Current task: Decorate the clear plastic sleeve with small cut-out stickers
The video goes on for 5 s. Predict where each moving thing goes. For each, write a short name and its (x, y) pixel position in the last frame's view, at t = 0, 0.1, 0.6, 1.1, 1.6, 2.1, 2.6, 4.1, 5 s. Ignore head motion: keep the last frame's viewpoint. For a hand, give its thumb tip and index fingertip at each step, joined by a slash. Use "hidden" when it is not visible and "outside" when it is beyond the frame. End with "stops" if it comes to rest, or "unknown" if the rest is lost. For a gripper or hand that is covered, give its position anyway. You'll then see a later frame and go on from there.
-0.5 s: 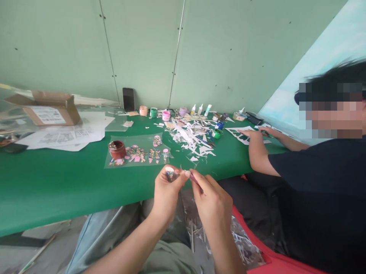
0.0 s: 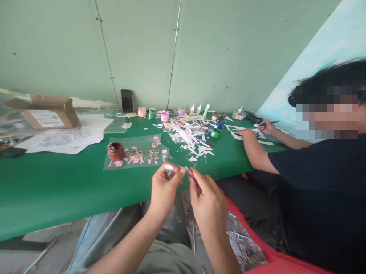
colorful cut-out figure in clear plastic sleeve: (169, 172) (172, 171) (169, 170) (182, 175) (204, 177) (199, 192) (186, 179) (188, 196) (181, 180)
dark red craft knife: (191, 174) (193, 174) (191, 176) (219, 176) (232, 171) (221, 177) hidden (202, 197) (219, 184)
left hand: (187, 169)/(177, 174) (189, 171)/(180, 175) (191, 170)/(178, 174) (197, 172)/(190, 177) (214, 184)/(217, 167) (205, 203)/(216, 208) (194, 184)/(194, 183) (206, 195)/(196, 218) (199, 195)/(190, 204)
right hand: (193, 176)/(191, 170) (194, 176)/(192, 170) (193, 176)/(188, 170) (213, 171)/(209, 167) (224, 164)/(214, 161) (204, 176)/(204, 178) unknown

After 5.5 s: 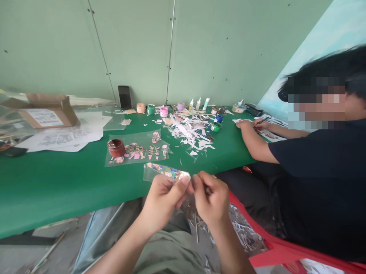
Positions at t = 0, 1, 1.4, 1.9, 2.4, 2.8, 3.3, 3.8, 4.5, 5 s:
colorful cut-out figure in clear plastic sleeve: (168, 172) (173, 172) (176, 177) (176, 176) (174, 174) (173, 175) (171, 175) (173, 177) (180, 181) (168, 182)
dark red craft knife: (208, 190) (201, 179) (199, 175) (199, 190) (197, 188) (201, 189) (206, 190) (195, 193) (212, 172) (201, 185)
left hand: (193, 172)/(190, 196) (195, 174)/(191, 197) (197, 183)/(190, 206) (200, 188)/(189, 206) (195, 183)/(189, 204) (195, 188)/(187, 206) (187, 193)/(174, 207) (191, 193)/(180, 212) (190, 210)/(180, 219) (164, 160)/(159, 178)
right hand: (193, 174)/(201, 196) (193, 172)/(191, 191) (196, 168)/(200, 187) (192, 181)/(201, 199) (191, 180)/(196, 198) (183, 175)/(191, 190) (187, 179)/(206, 197) (183, 190)/(196, 201) (192, 168)/(185, 179) (178, 184)/(185, 195)

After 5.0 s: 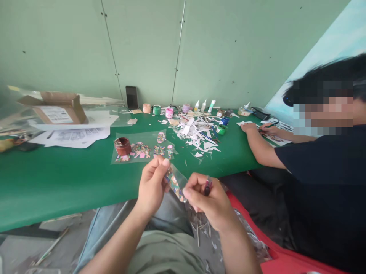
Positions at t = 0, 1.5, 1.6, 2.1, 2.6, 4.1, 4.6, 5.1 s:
colorful cut-out figure in clear plastic sleeve: (174, 183) (174, 169) (174, 168) (170, 170) (166, 171) (174, 172) (176, 171) (178, 174)
dark red craft knife: (208, 187) (199, 188) (196, 189) (193, 184) (191, 185) (194, 188) (195, 189) (197, 191)
left hand: (171, 161)/(165, 178) (194, 172)/(186, 197) (194, 172)/(183, 197) (195, 171)/(177, 201) (189, 171)/(178, 203) (190, 178)/(178, 201) (195, 180)/(181, 200) (197, 184)/(176, 206)
right hand: (185, 185)/(190, 197) (187, 179)/(192, 198) (186, 178)/(190, 198) (182, 179)/(186, 193) (180, 177)/(183, 192) (180, 185)/(182, 196) (180, 183)/(184, 197) (181, 185)/(181, 194)

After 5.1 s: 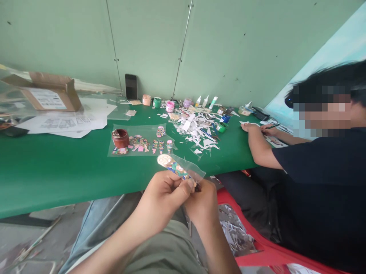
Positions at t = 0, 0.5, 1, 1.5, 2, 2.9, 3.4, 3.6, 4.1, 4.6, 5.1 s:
colorful cut-out figure in clear plastic sleeve: (179, 170) (177, 167) (179, 167) (180, 169) (180, 172) (185, 187) (170, 202) (167, 208) (163, 218) (156, 224) (160, 223)
dark red craft knife: (197, 188) (195, 185) (194, 185) hidden hidden (209, 174) hidden hidden hidden hidden hidden
left hand: (200, 181)/(177, 203) (197, 174)/(185, 194) (186, 171)/(184, 195) (184, 176)/(175, 197) (193, 182)/(181, 201) (185, 167)/(179, 181) (177, 164)/(167, 184) (177, 168)/(166, 190) (176, 174)/(166, 200) (178, 178)/(166, 208) (183, 177)/(167, 205)
right hand: (182, 180)/(180, 189) (180, 179)/(178, 186) (179, 179)/(178, 188) (177, 178)/(177, 187) (179, 177)/(183, 187) (189, 161)/(191, 180) (190, 169)/(187, 188) (182, 174)/(182, 196) (181, 181)/(186, 207) (179, 188)/(187, 211) (181, 184)/(186, 209)

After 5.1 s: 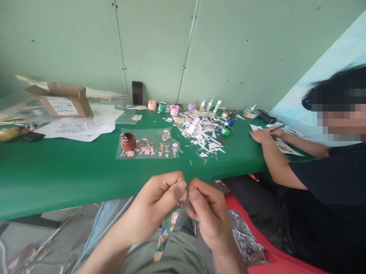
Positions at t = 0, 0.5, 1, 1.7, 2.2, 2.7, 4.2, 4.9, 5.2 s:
colorful cut-out figure in clear plastic sleeve: (170, 224) (170, 226) (168, 231) (170, 230) (174, 229) (173, 228) (173, 204) (175, 217) (176, 218)
left hand: (191, 179)/(177, 206) (187, 180)/(175, 208) (187, 182)/(176, 213) (190, 184)/(183, 216) (191, 181)/(180, 209) (193, 181)/(180, 207) (174, 166)/(167, 186) (184, 173)/(172, 196) (187, 175)/(173, 200)
right hand: (190, 187)/(195, 212) (190, 187)/(192, 216) (190, 194)/(195, 221) (191, 195)/(198, 222) (192, 190)/(195, 219) (192, 190)/(194, 218) (180, 199)/(183, 224) (188, 181)/(188, 204) (189, 184)/(190, 207)

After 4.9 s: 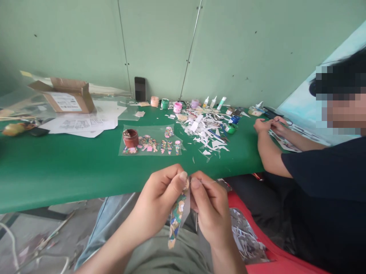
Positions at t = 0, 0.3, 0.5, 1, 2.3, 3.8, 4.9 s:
colorful cut-out figure in clear plastic sleeve: (178, 214) (179, 215) (177, 216) (178, 216) (183, 213) (211, 168) (204, 203)
left hand: (188, 170)/(175, 193) (190, 172)/(175, 197) (190, 171)/(179, 198) (197, 171)/(183, 199) (190, 171)/(179, 193) (211, 145)/(206, 158) (210, 162)/(198, 183)
right hand: (191, 178)/(191, 201) (193, 181)/(193, 205) (193, 182)/(191, 207) (192, 185)/(196, 211) (194, 185)/(199, 211) (220, 170)/(219, 181) (215, 176)/(213, 201)

